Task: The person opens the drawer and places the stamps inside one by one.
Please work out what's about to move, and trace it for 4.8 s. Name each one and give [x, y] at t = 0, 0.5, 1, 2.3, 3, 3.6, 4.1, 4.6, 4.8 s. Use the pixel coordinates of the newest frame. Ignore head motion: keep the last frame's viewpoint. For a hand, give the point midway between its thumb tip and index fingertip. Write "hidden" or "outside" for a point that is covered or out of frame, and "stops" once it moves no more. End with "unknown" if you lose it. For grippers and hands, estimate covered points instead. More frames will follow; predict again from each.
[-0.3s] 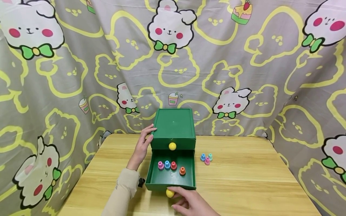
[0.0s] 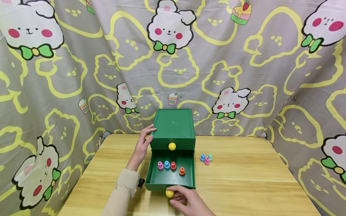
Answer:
green drawer with yellow knob: [171, 178] [170, 177] [170, 175] [172, 169] [172, 163] [172, 160] [172, 156] stops
right hand: [168, 198] [167, 196] [167, 192] [169, 183] [169, 175] [170, 167] [171, 161] stops

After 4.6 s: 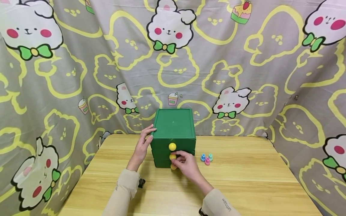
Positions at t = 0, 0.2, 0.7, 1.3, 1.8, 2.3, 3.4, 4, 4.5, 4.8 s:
green drawer with yellow knob: [171, 164] [171, 164] [171, 164] [171, 164] [172, 164] [172, 164] [172, 167] [173, 170] [172, 173] [172, 175]
right hand: [171, 159] [172, 159] [172, 165] [174, 170] [172, 167] [172, 168] [171, 173] [171, 180] [170, 186] [170, 189]

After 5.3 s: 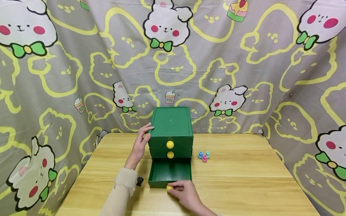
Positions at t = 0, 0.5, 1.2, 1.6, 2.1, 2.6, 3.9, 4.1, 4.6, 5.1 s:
right hand: [167, 191] [167, 194] [168, 195] [172, 192] [198, 159] [205, 156] [201, 162] [201, 163] [201, 162] [201, 158]

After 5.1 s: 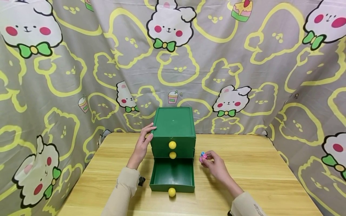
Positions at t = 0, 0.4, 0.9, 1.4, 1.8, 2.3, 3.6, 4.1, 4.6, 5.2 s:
pink stamp: [203, 158] [203, 158] [199, 159] [192, 162] [184, 165] [173, 166] [167, 172] stops
right hand: [203, 159] [203, 159] [198, 162] [190, 166] [183, 168] [171, 170] [166, 175] [165, 174] [167, 172] [177, 168]

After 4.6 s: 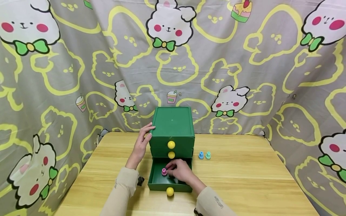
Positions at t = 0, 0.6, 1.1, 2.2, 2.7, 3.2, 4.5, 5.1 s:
mint green stamp: [208, 155] [208, 155] hidden [208, 155] [209, 156] [209, 155] [206, 156] [194, 165]
right hand: [166, 172] [176, 168] [203, 152] [208, 154] [208, 156] [209, 155] [205, 157] [191, 166]

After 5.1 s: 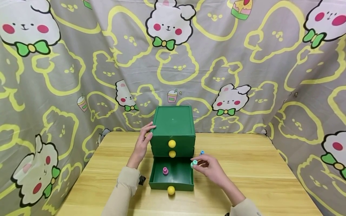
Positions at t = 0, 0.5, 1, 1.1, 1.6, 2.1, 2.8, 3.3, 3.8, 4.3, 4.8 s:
mint green stamp: [194, 164] [176, 169] [171, 168] [171, 168] [170, 168] stops
right hand: [192, 165] [174, 170] [170, 170] [169, 169] [168, 169] [168, 170] [169, 171] [170, 170] [184, 163] [204, 149] [205, 150]

